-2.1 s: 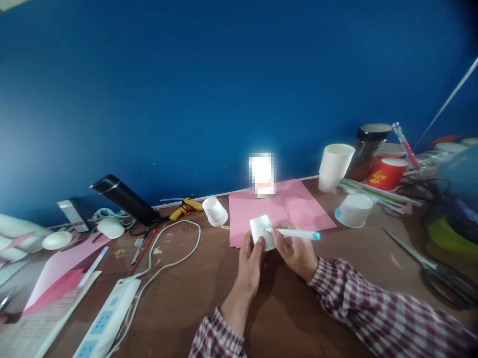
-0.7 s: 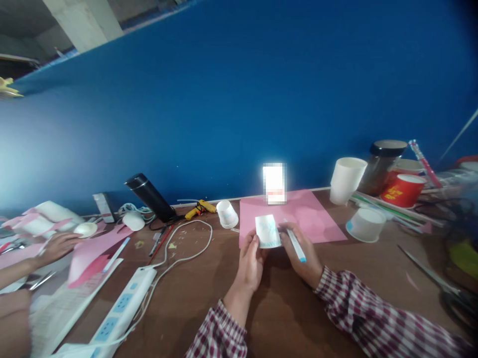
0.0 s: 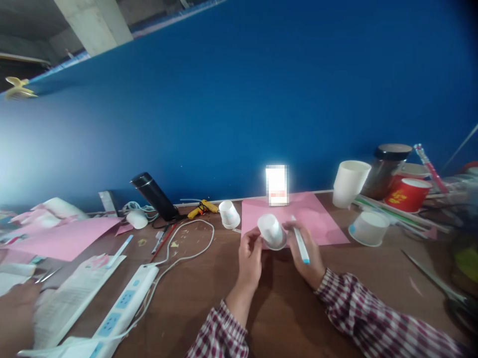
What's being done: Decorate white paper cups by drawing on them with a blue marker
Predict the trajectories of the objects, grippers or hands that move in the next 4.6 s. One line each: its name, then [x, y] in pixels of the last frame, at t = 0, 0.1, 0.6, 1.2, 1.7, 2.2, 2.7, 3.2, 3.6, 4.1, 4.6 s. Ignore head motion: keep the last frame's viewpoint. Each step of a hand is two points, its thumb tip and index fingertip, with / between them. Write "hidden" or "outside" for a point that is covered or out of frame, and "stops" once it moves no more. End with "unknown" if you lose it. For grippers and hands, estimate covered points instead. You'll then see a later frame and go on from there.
white paper cup with blue markings: [271, 231] [280, 239] [280, 239] [282, 232] [274, 231] [278, 220] [272, 221] [274, 224] [269, 220] [267, 224] [266, 222]
white marker with blue end: [301, 245] [305, 241] [312, 233] [309, 234] [302, 245] [303, 244] [297, 254] [306, 242] [298, 251] [291, 260] [291, 253]
left hand: [261, 236]/[259, 233] [252, 234]/[251, 231] [250, 235]/[252, 233] [273, 227]/[267, 218] [260, 232]/[256, 219] [276, 237]/[268, 231] [281, 230]/[274, 227] [275, 238]/[274, 228] [266, 232]/[269, 225] [262, 231]/[270, 227] [266, 233]/[266, 226]
right hand: [289, 232]/[286, 226] [295, 228]/[292, 222] [303, 222]/[300, 217] [304, 222]/[299, 217] [290, 233]/[288, 227] [291, 231]/[291, 224] [283, 239]/[284, 235] [294, 233]/[293, 223] [284, 242]/[284, 233] [280, 251]/[275, 245] [282, 245]/[277, 235]

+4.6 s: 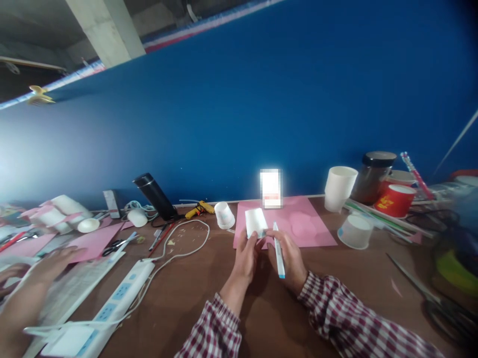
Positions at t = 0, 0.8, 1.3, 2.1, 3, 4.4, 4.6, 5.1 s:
white paper cup with blue markings: [256, 222] [262, 229] [263, 231] [266, 233] [264, 232] [257, 229] stops
white marker with blue end: [279, 252] [296, 232] [295, 228] [296, 229] [293, 231] [288, 238] [283, 241] [282, 241]
right hand: [271, 244]/[266, 234] [281, 227]/[275, 224] [279, 225]/[277, 224] [278, 227]/[277, 229] [275, 231]/[274, 231] [274, 232]/[273, 227] [271, 235]/[272, 225] [268, 237]/[272, 225]

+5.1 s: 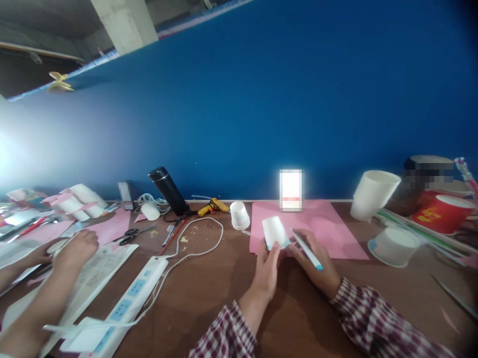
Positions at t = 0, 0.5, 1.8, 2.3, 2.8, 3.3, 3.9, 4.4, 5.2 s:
white paper cup with blue markings: [275, 232] hidden [282, 236] stops
white marker with blue end: [306, 251] [307, 252] [321, 264] [323, 260] [318, 264] [319, 263] stops
right hand: [291, 244]/[293, 231] [291, 245]/[293, 231] [301, 252]/[298, 252] stops

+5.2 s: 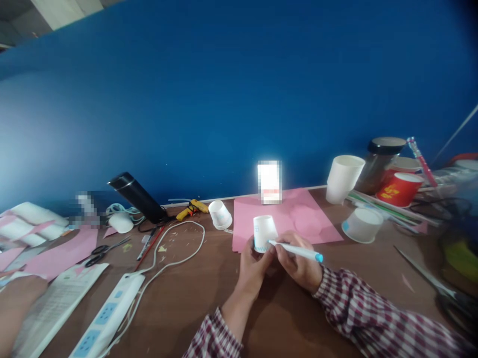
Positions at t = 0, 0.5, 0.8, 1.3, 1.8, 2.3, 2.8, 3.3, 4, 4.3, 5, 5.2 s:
white marker with blue end: [297, 251] [301, 246] [303, 244] stops
right hand: [279, 245]/[277, 246] [282, 240]/[281, 242] [284, 238]/[282, 239] stops

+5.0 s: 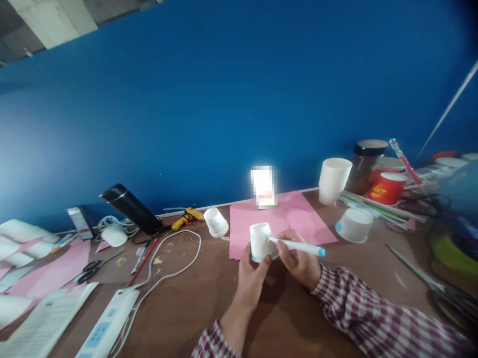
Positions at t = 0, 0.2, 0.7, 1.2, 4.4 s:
white marker with blue end: [298, 246] [299, 245] [295, 255] [293, 256] [296, 246]
right hand: [279, 241]/[277, 243] [280, 240]/[278, 241] [275, 248]/[273, 249] [274, 250]/[272, 250] [277, 242]/[275, 243]

